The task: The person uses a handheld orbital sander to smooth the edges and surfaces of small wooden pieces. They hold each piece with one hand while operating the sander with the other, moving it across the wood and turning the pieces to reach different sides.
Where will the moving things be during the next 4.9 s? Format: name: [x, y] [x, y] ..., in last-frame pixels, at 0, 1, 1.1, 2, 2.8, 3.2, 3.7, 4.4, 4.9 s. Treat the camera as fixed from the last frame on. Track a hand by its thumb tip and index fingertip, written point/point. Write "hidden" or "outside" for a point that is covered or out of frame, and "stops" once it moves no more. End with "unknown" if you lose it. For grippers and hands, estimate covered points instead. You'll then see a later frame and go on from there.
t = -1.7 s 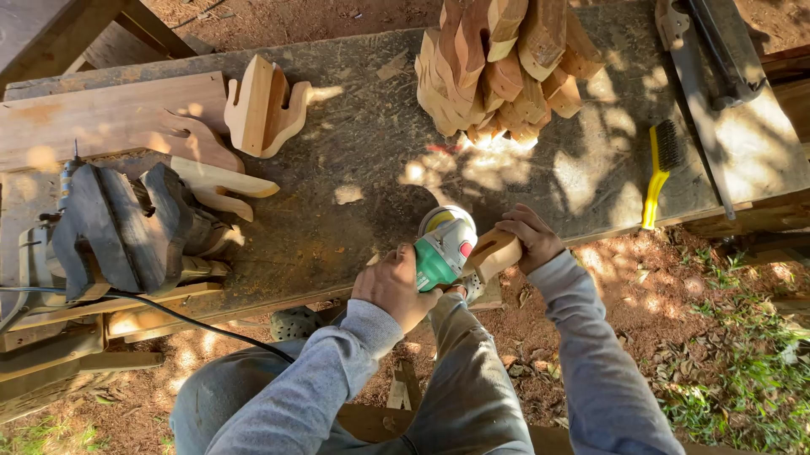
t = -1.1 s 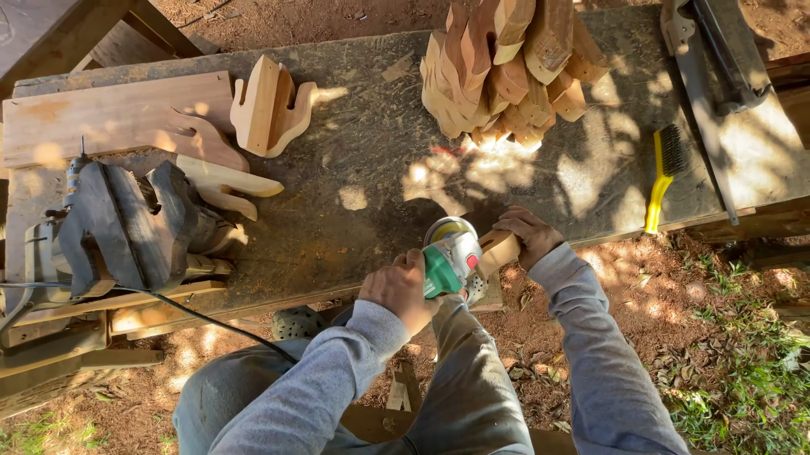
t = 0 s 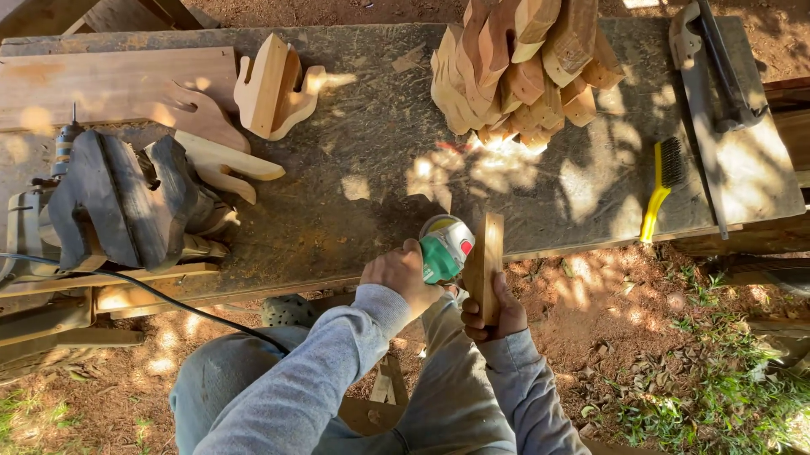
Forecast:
green and silver power sander: [440, 254] [448, 245] [447, 240] [430, 214] [441, 230] [448, 235] [445, 239] [412, 217] [425, 231]
small curved notched wooden piece: [486, 267] [483, 267] [484, 268] [494, 268] [496, 214] [492, 213] [491, 213] [512, 234] [506, 231]
left hand: [434, 286]/[414, 265] [439, 276]/[419, 256] [439, 272]/[419, 253] [425, 246]/[401, 218] [431, 265]/[413, 240] [437, 275]/[419, 245] [435, 278]/[416, 249] [421, 251]/[382, 233] [424, 264]/[397, 246]
right hand: [509, 272]/[462, 280] [502, 272]/[461, 282] [504, 273]/[463, 282] [517, 284]/[501, 283] [514, 183]/[518, 184] [504, 180]/[506, 170] [502, 182]/[504, 172] [544, 218]/[536, 198] [537, 207]/[536, 198]

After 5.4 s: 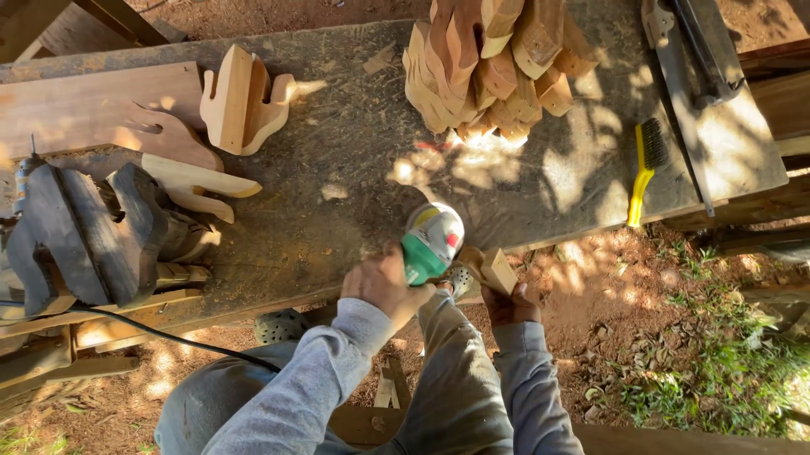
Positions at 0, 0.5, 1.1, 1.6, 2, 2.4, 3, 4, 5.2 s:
green and silver power sander: [428, 249] [449, 258] [445, 253] [444, 253] [455, 260] [429, 242] [443, 249] [437, 252] [407, 251]
small curved notched wooden piece: [492, 269] [496, 274] [494, 274] [492, 277] [493, 277] [485, 276] [494, 275] [481, 228] [498, 239]
left hand: [429, 287]/[402, 264] [439, 297]/[420, 268] [439, 289]/[417, 263] [441, 288]/[417, 262] [442, 294]/[427, 272] [430, 278]/[405, 259] [437, 287]/[415, 261] [428, 288]/[406, 258] [405, 287]/[379, 264]
right hand: [524, 282]/[509, 278] [524, 281]/[511, 277] [524, 281]/[508, 279] [521, 282]/[503, 279] [516, 286]/[499, 280] [509, 290]/[494, 282] [528, 273]/[524, 265] [479, 192]/[483, 183] [534, 221]/[530, 220]

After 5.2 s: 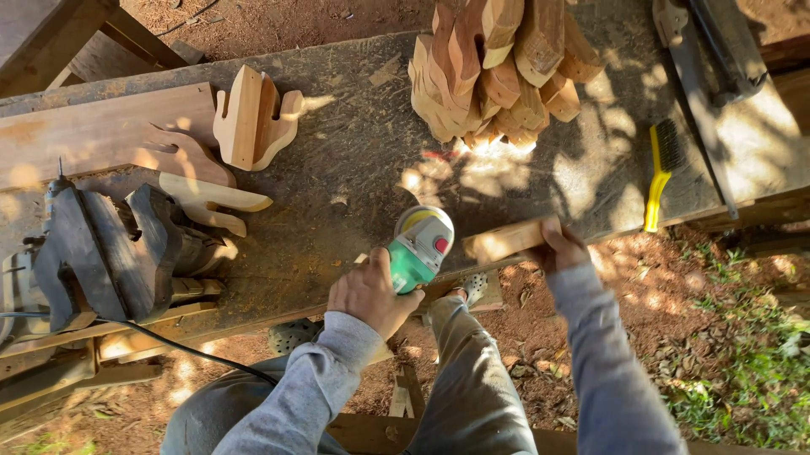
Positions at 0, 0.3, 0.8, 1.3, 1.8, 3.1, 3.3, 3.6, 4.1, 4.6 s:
green and silver power sander: [415, 254] [400, 234] [405, 245] [406, 240] [408, 240] [430, 266] [428, 260] [427, 255] [440, 268] [433, 260]
small curved notched wooden piece: [510, 240] [526, 251] [528, 243] [495, 251] [487, 243] [483, 267] [481, 264] [480, 263] [489, 274] [482, 268]
left hand: [414, 290]/[388, 267] [409, 271]/[374, 255] [408, 281]/[379, 266] [412, 279]/[381, 265] [421, 281]/[388, 265] [431, 305]/[408, 286] [428, 303]/[403, 283] [422, 294]/[395, 267] [449, 312]/[419, 281] [433, 303]/[406, 280]
right hand: [546, 220]/[543, 220] [559, 265]/[543, 271] [542, 267]/[541, 275] [515, 275]/[510, 266] [491, 281]/[507, 269] [485, 294]/[495, 259] stops

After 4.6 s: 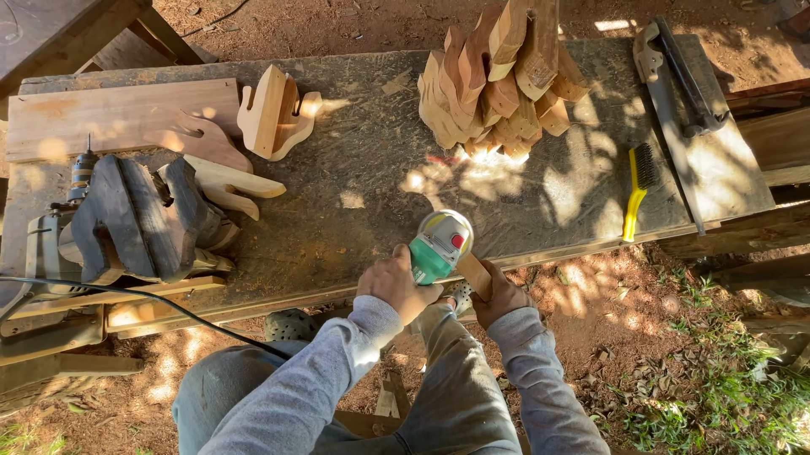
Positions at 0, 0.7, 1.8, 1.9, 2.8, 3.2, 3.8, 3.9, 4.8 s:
green and silver power sander: [434, 252] [429, 248] [426, 250] [423, 245] [431, 252] [420, 241] stops
left hand: [432, 289]/[408, 270] [431, 285]/[401, 264] [418, 286]/[396, 259] [414, 282]/[392, 254] [432, 289]/[405, 266] [414, 276]/[387, 247] [428, 283]/[398, 263] [429, 279]/[398, 259] [428, 279]/[394, 257]

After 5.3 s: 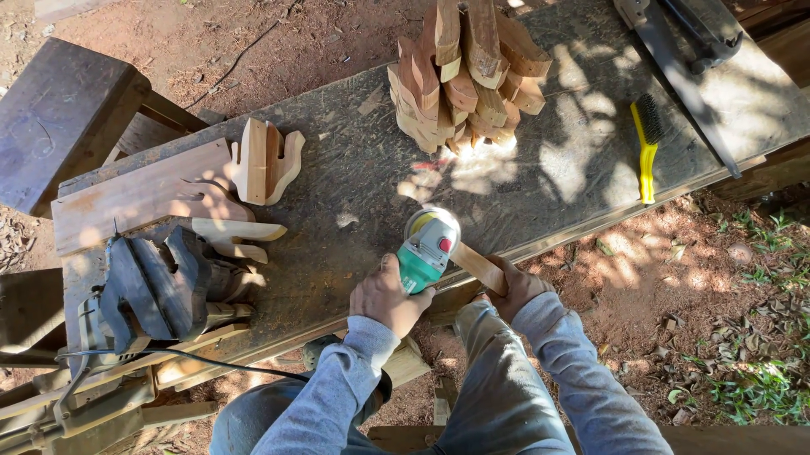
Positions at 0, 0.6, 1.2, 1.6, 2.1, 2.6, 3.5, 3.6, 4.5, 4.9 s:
green and silver power sander: [424, 255] [393, 244] [401, 263] [406, 261] [389, 257] [396, 259] [390, 258] [399, 265] [409, 269] [410, 270]
small curved notched wooden piece: [478, 267] [470, 279] [472, 239] [470, 237] [474, 231] [477, 228] [484, 227] [482, 225] [497, 223] [495, 225]
left hand: [429, 291]/[398, 272] [418, 276]/[383, 266] [424, 299]/[392, 286] [428, 300]/[397, 287] [425, 296]/[396, 280] [430, 295]/[400, 282] [424, 295]/[399, 281] [432, 304]/[406, 288] [427, 311]/[418, 280] [443, 312]/[420, 296]
right hand: [488, 296]/[489, 261] [464, 291]/[480, 283] [452, 277]/[477, 241] [444, 270]/[473, 235] [448, 267]/[478, 231] [447, 265]/[484, 221] [455, 267]/[496, 220] [457, 264]/[498, 219] [481, 255]/[511, 211] [475, 247]/[509, 209]

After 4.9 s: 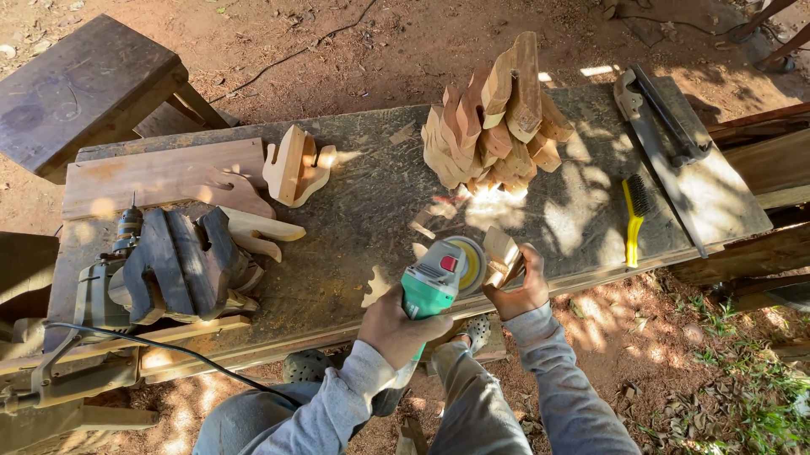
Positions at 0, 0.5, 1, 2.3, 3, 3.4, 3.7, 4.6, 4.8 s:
green and silver power sander: [434, 281] [424, 280] [422, 281] [447, 302] [444, 301] [437, 298] [435, 296] [448, 301] [443, 307]
small curved notched wooden piece: [501, 258] [502, 261] [503, 264] [510, 264] [511, 266] [509, 269] [513, 270] [514, 258] [518, 254]
left hand: [463, 323]/[436, 307] [450, 318]/[427, 304] [435, 320]/[427, 302] [460, 350]/[453, 314] [452, 349]/[448, 321] [448, 346]/[445, 321] [445, 341]/[439, 315] [459, 347]/[457, 318] [451, 352]/[447, 322]
right hand: [478, 275]/[517, 245] [481, 267]/[518, 244] [497, 278]/[526, 245] [505, 278]/[526, 244] [512, 279]/[529, 244] [518, 279]/[527, 248] [521, 279]/[531, 249] [512, 274]/[535, 242] [506, 273]/[543, 238]

